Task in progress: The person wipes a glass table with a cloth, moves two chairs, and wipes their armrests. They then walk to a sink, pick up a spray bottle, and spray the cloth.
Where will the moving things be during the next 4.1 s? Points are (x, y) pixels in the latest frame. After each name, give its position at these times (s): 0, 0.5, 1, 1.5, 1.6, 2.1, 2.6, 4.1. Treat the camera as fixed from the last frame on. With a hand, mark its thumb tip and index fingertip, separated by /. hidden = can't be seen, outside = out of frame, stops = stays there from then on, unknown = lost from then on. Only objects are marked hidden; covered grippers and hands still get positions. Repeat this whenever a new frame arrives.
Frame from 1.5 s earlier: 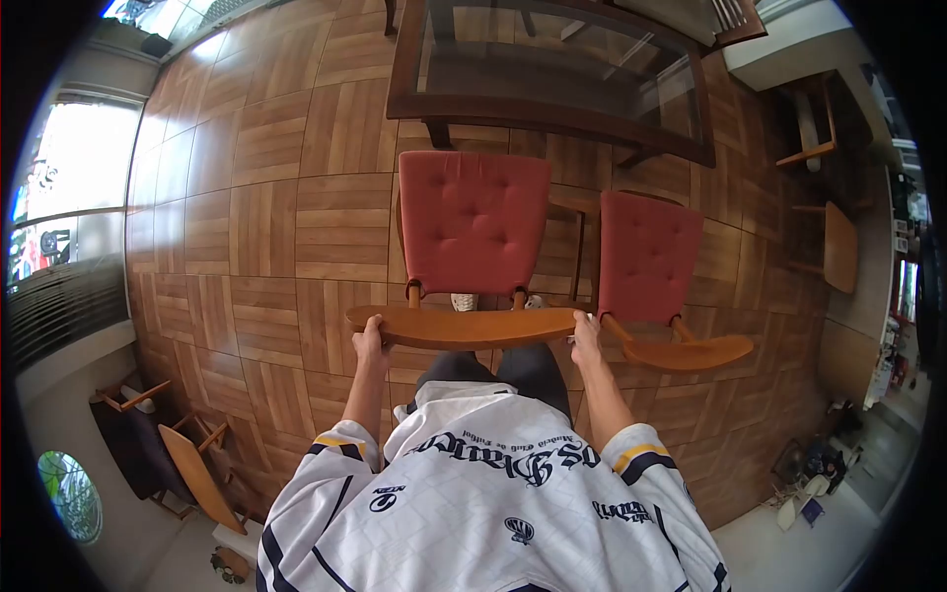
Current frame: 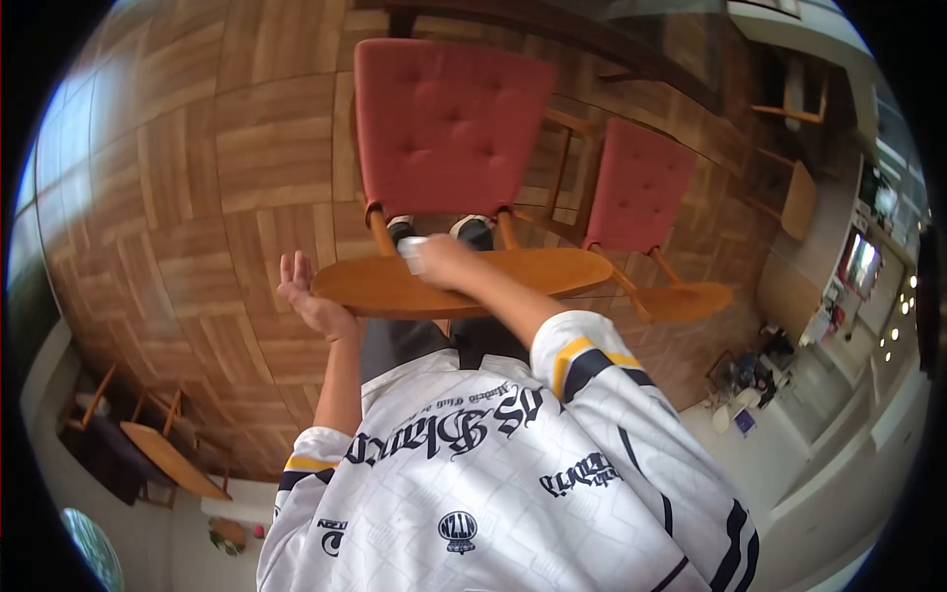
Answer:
crumpled white wiping tissue: (411, 250) (569, 251) (451, 285) (473, 297) (579, 293) (611, 286) (508, 243) (673, 407)
left hand: (278, 291)/(288, 258) (280, 282)/(313, 257) (289, 263)/(327, 265) (352, 287)/(350, 267) (376, 296)/(371, 277) (472, 334)/(467, 317) (265, 358)/(279, 339) (679, 408)/(671, 399)
right hand: (424, 265)/(433, 261) (568, 261)/(569, 258) (462, 301)/(467, 300) (471, 321)/(472, 313) (560, 309)/(559, 304) (565, 272)/(564, 269) (492, 254)/(493, 238) (667, 412)/(686, 401)

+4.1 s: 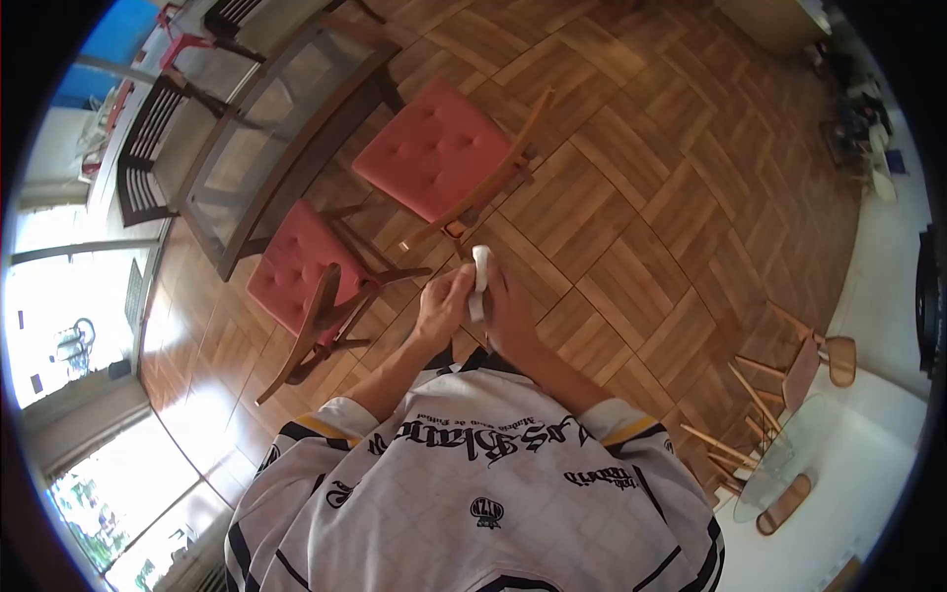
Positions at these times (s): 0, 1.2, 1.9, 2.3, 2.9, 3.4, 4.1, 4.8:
crumpled white wiping tissue: (479, 278) (396, 227) (515, 113) (386, 225) (380, 206) (435, 187) (521, 113) (549, 209)
left hand: (466, 273)/(476, 273) (410, 232)/(376, 217) (438, 224)/(431, 204) (439, 234)/(439, 216) (362, 235)/(370, 227) (354, 231)/(376, 226) (423, 233)/(413, 218) (444, 212)/(436, 191)
right hand: (485, 290)/(486, 254) (401, 231)/(410, 233) (512, 121)/(517, 123) (412, 212)/(399, 212) (381, 199)/(371, 202) (438, 192)/(436, 185) (514, 120)/(516, 122) (551, 191)/(550, 195)

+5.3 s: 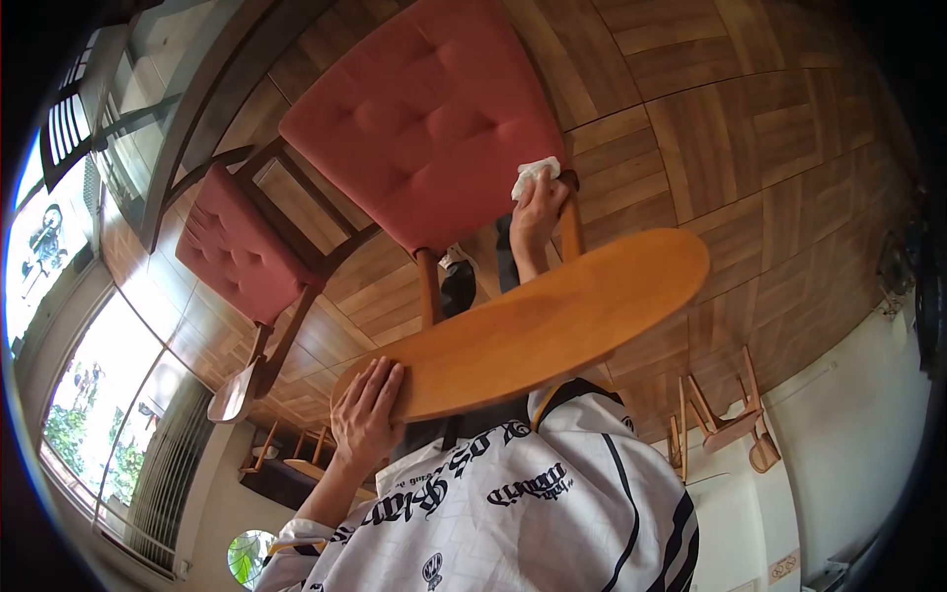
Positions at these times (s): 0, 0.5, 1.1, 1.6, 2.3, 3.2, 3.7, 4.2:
crumpled white wiping tissue: (534, 176) (485, 336) outside hidden hidden hidden hidden hidden
wooden chair with red cushion: (444, 163) (444, 163) (444, 163) (444, 163) (437, 143) (422, 102) (427, 106) (422, 116)
left hand: (393, 411)/(397, 366) (395, 417)/(385, 382) outside (330, 544)/(311, 524) (354, 383)/(374, 361) (236, 395)/(248, 387) (233, 404)/(245, 395) (231, 389)/(238, 382)
right hand: (528, 182)/(544, 168) (557, 313)/(550, 303) outside (420, 582)/(458, 575) (609, 278)/(646, 314) (512, 290)/(552, 313) (504, 284)/(556, 328) (421, 339)/(449, 361)

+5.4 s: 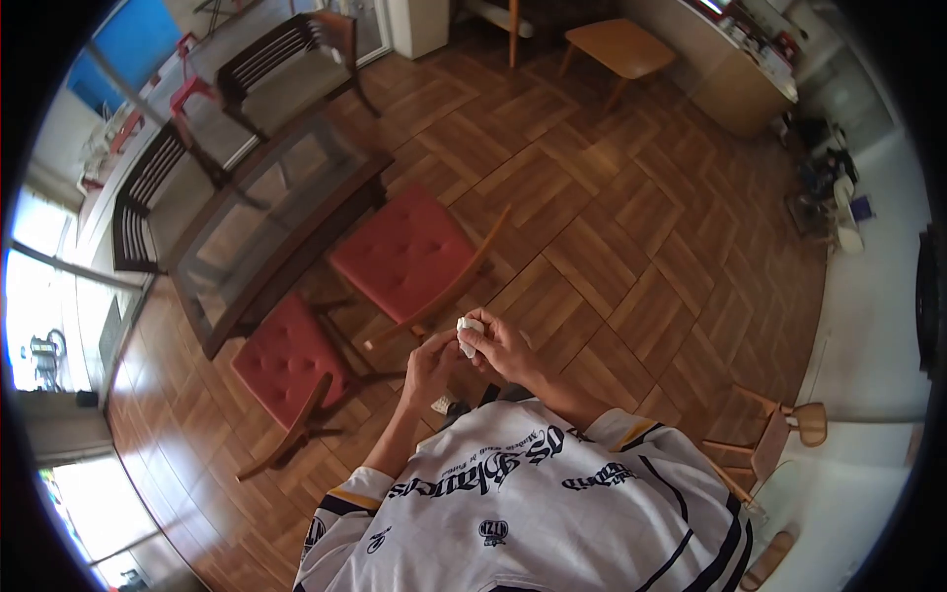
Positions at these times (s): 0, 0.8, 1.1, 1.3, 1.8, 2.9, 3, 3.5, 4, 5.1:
crumpled white wiping tissue: (469, 334) (677, 193) (662, 142) (654, 120) (649, 47) outside outside (630, 8) (597, 3) (696, 118)
left hand: (456, 344)/(461, 331) (674, 200)/(671, 188) (654, 144)/(641, 132) (642, 81)/(628, 77) (604, 28)/(599, 31) outside outside outside outside/(616, 3) (695, 116)/(696, 123)
right hand: (466, 329)/(466, 329) (675, 188)/(662, 191) (648, 133)/(640, 145) (649, 106)/(650, 119) (652, 42)/(645, 45) outside outside (630, 7)/(631, 9) (597, 1)/(599, 6) (697, 112)/(695, 120)

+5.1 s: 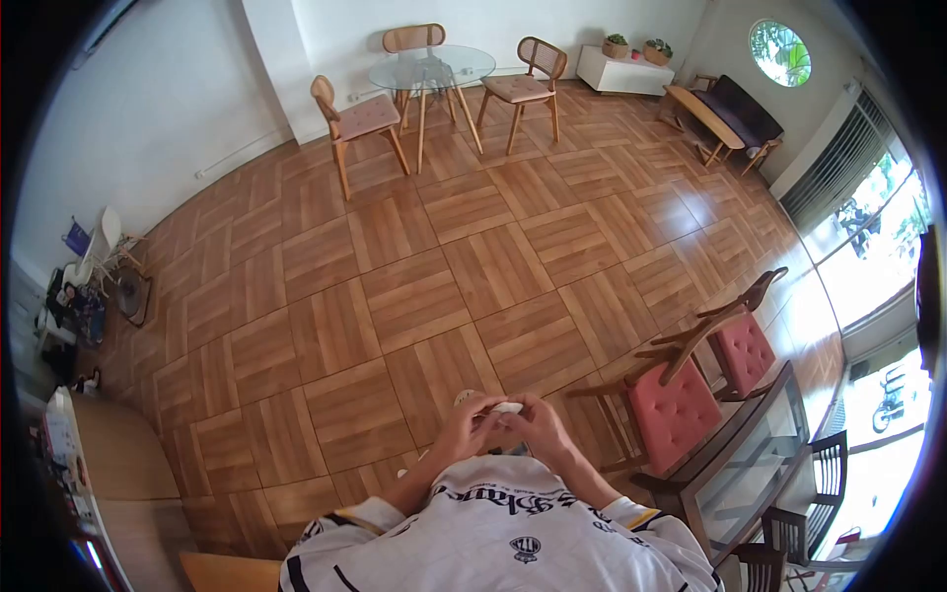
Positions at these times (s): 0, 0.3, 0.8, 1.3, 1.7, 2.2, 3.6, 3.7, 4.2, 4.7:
crumpled white wiping tissue: (506, 408) (559, 266) (555, 128) (508, 69) (488, 46) (457, 43) (482, 103) (483, 113) (471, 140) (477, 134)
left hand: (500, 415)/(504, 404) (556, 265)/(555, 264) (555, 127)/(553, 125) (507, 69)/(506, 67) (483, 45)/(484, 40) (454, 42)/(453, 43) (481, 104)/(483, 105) (484, 112)/(486, 114) (473, 138)/(475, 142) (478, 132)/(478, 135)
right hand: (505, 415)/(504, 408) (559, 269)/(556, 268) (559, 128)/(557, 130) (511, 69)/(508, 72) (489, 48)/(487, 52) (460, 42)/(459, 44) (482, 101)/(480, 105) (486, 112)/(483, 115) (476, 137)/(470, 142) (480, 132)/(480, 137)

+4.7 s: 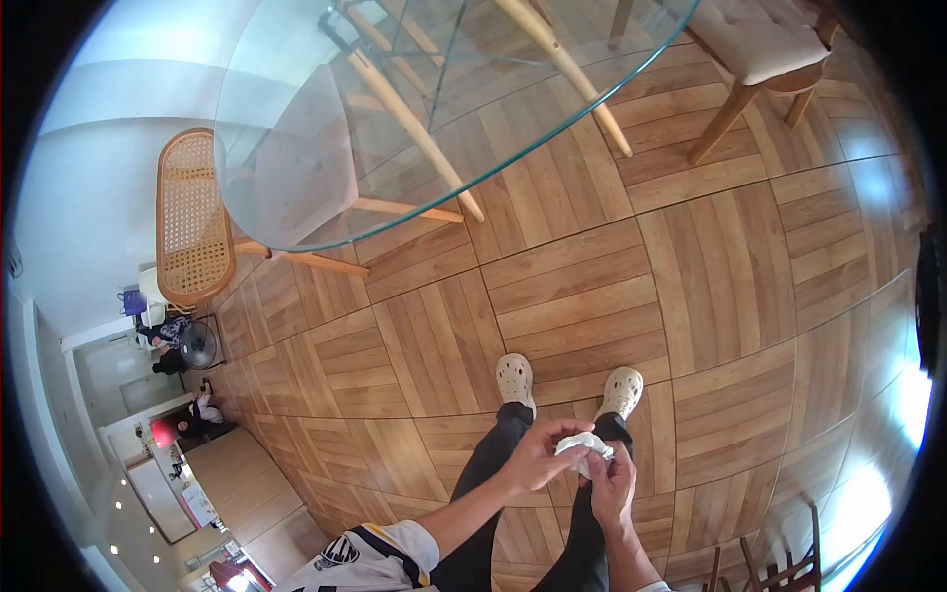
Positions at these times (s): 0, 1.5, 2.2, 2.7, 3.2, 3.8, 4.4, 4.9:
crumpled white wiping tissue: (583, 448) outside (188, 539) (185, 514) (166, 469) (162, 450) (155, 410) (150, 409)
left hand: (586, 451)/(592, 428) outside (189, 544)/(191, 540) (187, 518)/(189, 513) (167, 472)/(168, 469) (174, 477)/(175, 475) (179, 468)/(180, 468) (164, 468)/(165, 469)
right hand: (594, 452)/(593, 453) outside (184, 535)/(189, 537) (179, 509)/(184, 512) (165, 472)/(167, 471) (161, 451)/(163, 450) (154, 411)/(155, 408) (149, 411)/(150, 408)

